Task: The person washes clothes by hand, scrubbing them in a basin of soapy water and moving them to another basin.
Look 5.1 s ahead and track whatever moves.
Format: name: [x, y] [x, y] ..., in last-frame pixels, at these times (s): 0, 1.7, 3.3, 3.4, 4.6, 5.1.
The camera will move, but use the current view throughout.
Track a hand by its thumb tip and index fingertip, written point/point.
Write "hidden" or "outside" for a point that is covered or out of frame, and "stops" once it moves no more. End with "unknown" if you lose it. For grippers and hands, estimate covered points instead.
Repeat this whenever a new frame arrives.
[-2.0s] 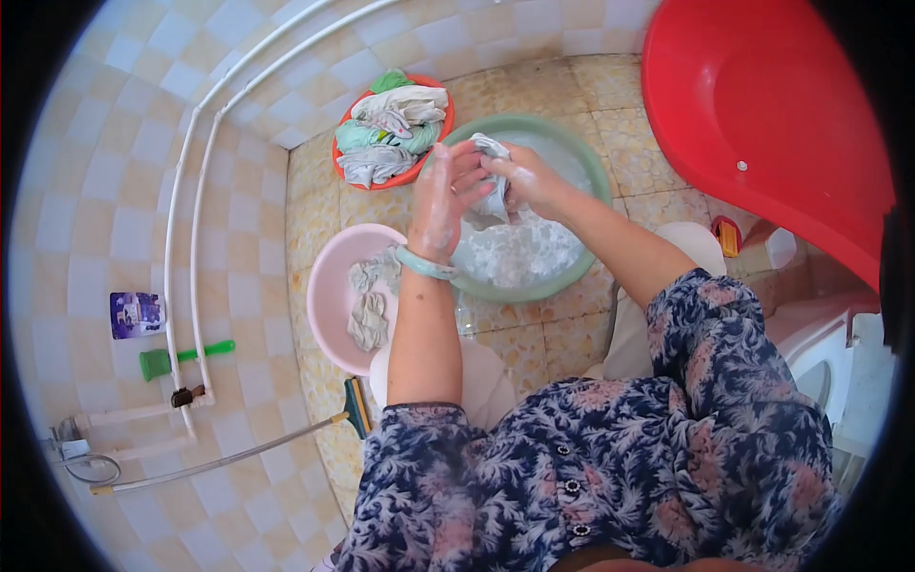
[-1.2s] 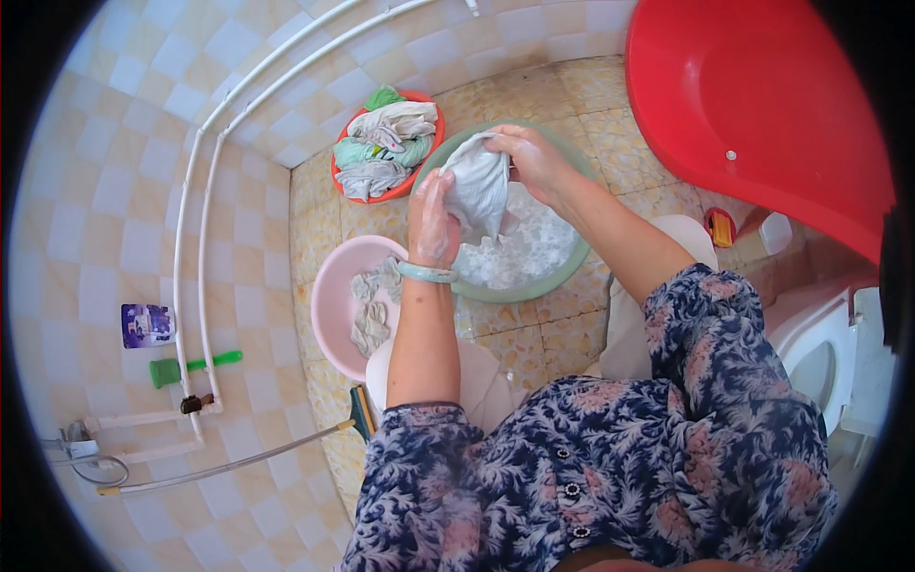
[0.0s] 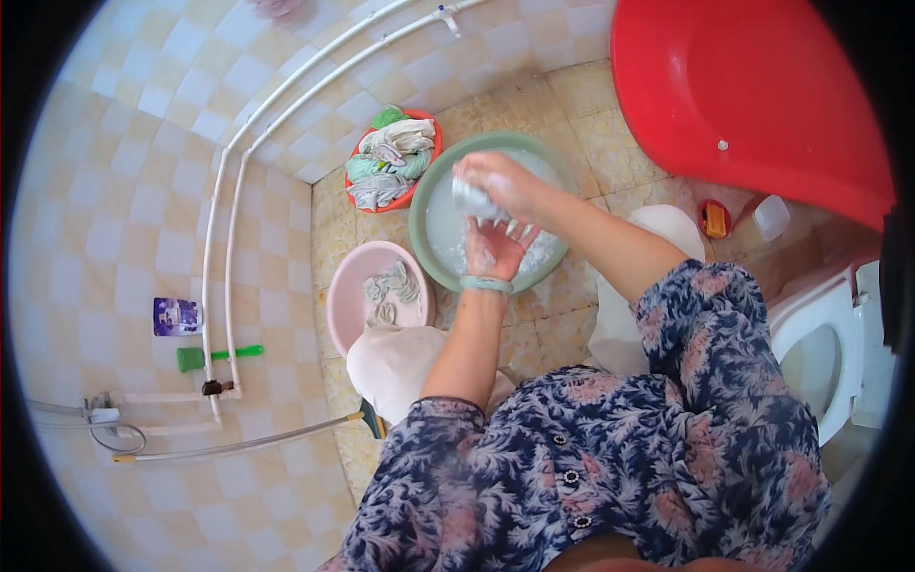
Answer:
small white cloth: [478, 200] [475, 215] [482, 213] [478, 210] [458, 199] [487, 205]
left hand: [466, 207]/[501, 198] [441, 196]/[466, 182] [455, 192]/[478, 179] [455, 194]/[476, 181] [458, 195]/[477, 184] [469, 189]/[484, 178]
right hand: [461, 170]/[457, 179] [456, 208]/[448, 197] [465, 179]/[463, 166] [463, 182]/[461, 171] [445, 225]/[445, 217] [468, 180]/[470, 178]

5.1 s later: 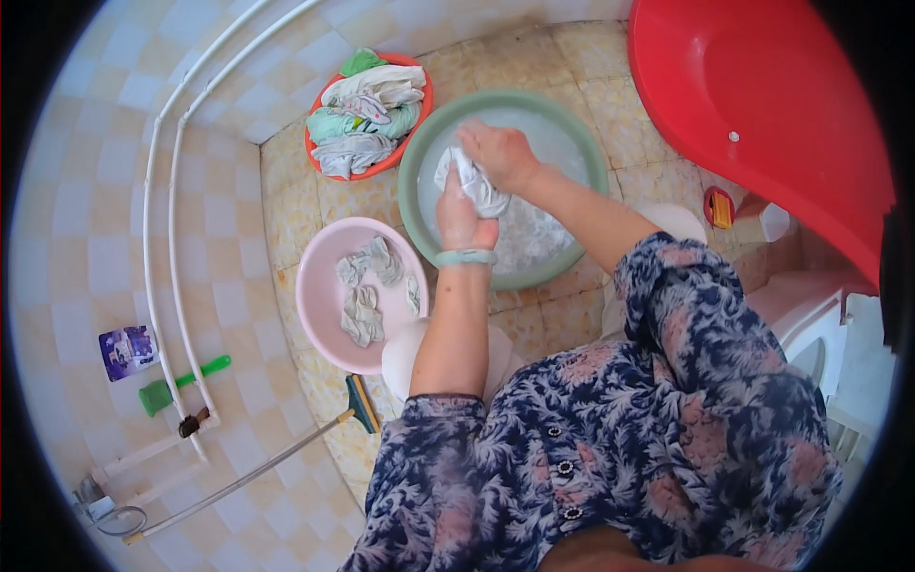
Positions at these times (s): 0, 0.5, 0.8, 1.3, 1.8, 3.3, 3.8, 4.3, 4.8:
small white cloth: [473, 180] [435, 173] [454, 188] [455, 169] [478, 181] [415, 170] [418, 168] [411, 175] [412, 174]
left hand: [451, 162]/[466, 148] [465, 182]/[463, 173] [460, 169]/[461, 156] [450, 168]/[468, 156] [452, 162]/[466, 150] [387, 169]/[388, 155] [387, 169]/[387, 155] [381, 174]/[382, 160] [380, 172]/[381, 155]
right hand: [454, 154]/[454, 150] [430, 199]/[428, 183] [449, 170]/[448, 152] [443, 200]/[439, 187] [459, 157]/[459, 152] [472, 160]/[461, 155] [462, 160]/[457, 143] [469, 172]/[470, 167] [452, 177]/[452, 175]

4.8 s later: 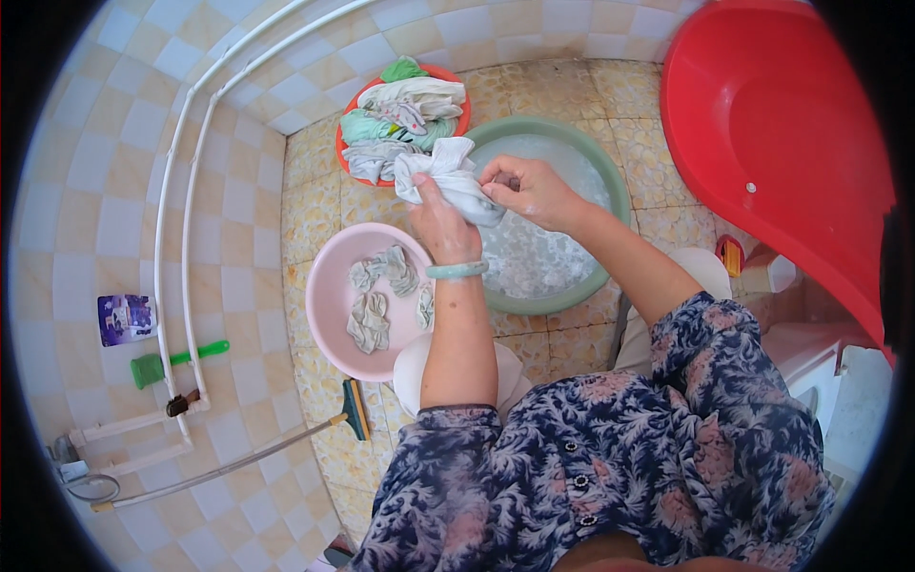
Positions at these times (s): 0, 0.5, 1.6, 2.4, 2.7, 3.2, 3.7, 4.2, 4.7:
small white cloth: [449, 180] [461, 179] [504, 198] [478, 188] [503, 210] [472, 195] [517, 213] [503, 198] [483, 171]
left hand: [418, 173]/[419, 158] [425, 169]/[428, 152] [466, 182]/[493, 165] [465, 191]/[486, 179] [476, 187]/[495, 179] [460, 188]/[481, 174] [484, 186]/[509, 173] [474, 178]/[498, 164] [495, 201]/[485, 155]
right hand: [488, 188]/[487, 187] [523, 139]/[520, 146] [490, 177]/[501, 183] [472, 211]/[479, 205] [486, 184]/[490, 178] [472, 222]/[472, 215] [496, 188]/[499, 183] [507, 155]/[509, 152] [512, 154]/[507, 162]

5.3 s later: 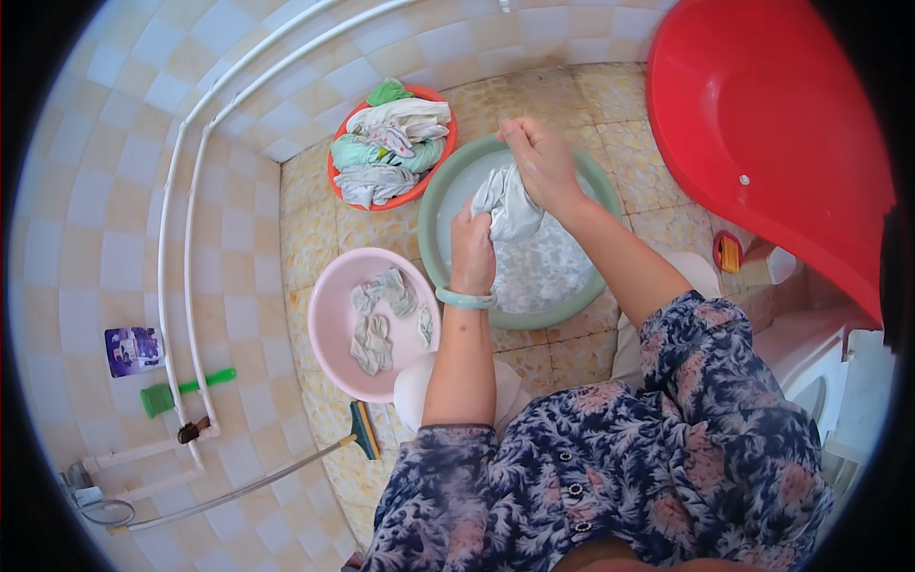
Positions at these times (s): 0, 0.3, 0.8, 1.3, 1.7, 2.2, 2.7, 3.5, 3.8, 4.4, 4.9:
small white cloth: [508, 203] [506, 207] [490, 205] [520, 229] [497, 250] [478, 237] [517, 245] [521, 243] [488, 224] [477, 237] [455, 240]
left hand: [489, 207]/[497, 182] [480, 202]/[489, 184] [451, 198]/[469, 185] [491, 201]/[512, 196] [478, 215]/[490, 215] [477, 220]/[488, 216] [495, 215]/[510, 213] [493, 213]/[505, 210] [484, 220]/[489, 214] [434, 212]/[456, 205] [415, 229]/[435, 214]
right hand: [507, 125]/[502, 139] [497, 141]/[489, 176] [501, 145]/[504, 170] [488, 185]/[498, 184] [477, 212]/[479, 206] [472, 253]/[470, 247] [486, 212]/[491, 207] [486, 199]/[490, 194] [465, 243]/[465, 234] [488, 226]/[483, 213] [478, 240]/[477, 230]

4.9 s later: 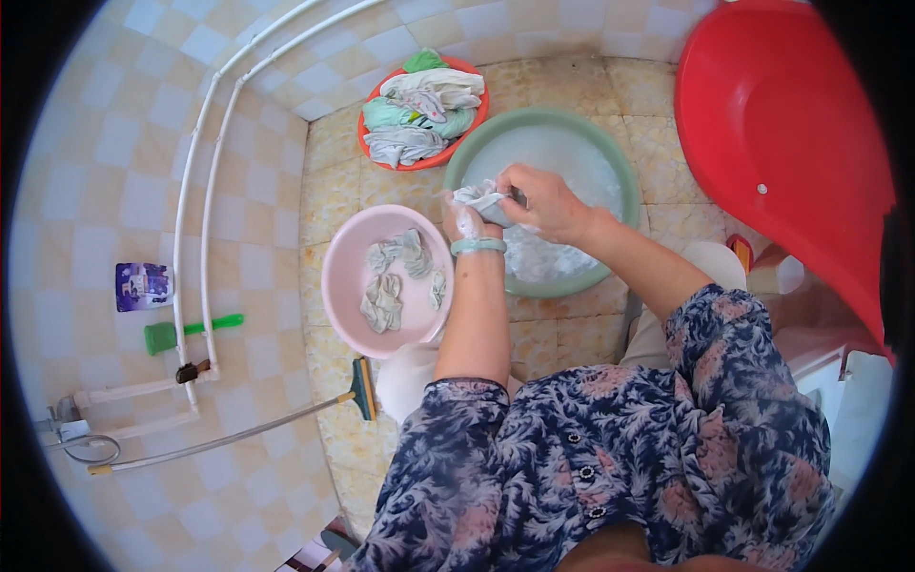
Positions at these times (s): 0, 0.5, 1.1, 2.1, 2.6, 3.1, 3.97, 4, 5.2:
small white cloth: [482, 203] [504, 199] [525, 209] [529, 242] [513, 242] [530, 232] [484, 256] [487, 257] hidden
left hand: [443, 190]/[464, 178] [451, 194]/[474, 178] [501, 189]/[516, 179] [496, 223]/[510, 216] [477, 218]/[503, 210] [523, 237]/[518, 222] [471, 244]/[490, 234] [478, 241]/[496, 233] [499, 241]/[514, 237]
right hand: [505, 204]/[506, 194] [511, 174]/[517, 182] [484, 181]/[488, 175] [488, 211]/[493, 208] [510, 194]/[507, 193] [577, 175]/[572, 171] [474, 236]/[486, 234] [478, 243]/[490, 239] [495, 256]/[486, 249]

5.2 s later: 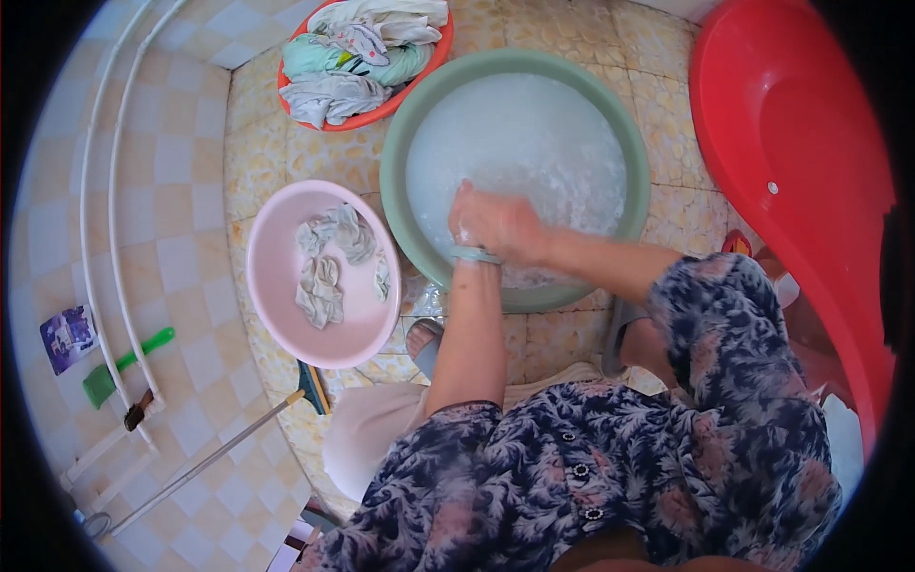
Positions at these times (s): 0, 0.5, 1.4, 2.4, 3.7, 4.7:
small white cloth: hidden [518, 202] [508, 195] [495, 153] [506, 209] hidden
left hand: [468, 183]/[486, 180] [494, 171]/[509, 171] [473, 162]/[493, 159] [459, 169]/[465, 151] [481, 174]/[498, 172] [456, 178]/[473, 171]
right hand: [472, 207]/[460, 198] [495, 165]/[490, 163] [484, 146]/[485, 150] [524, 124]/[527, 124] [476, 168]/[486, 169] [458, 218]/[461, 208]

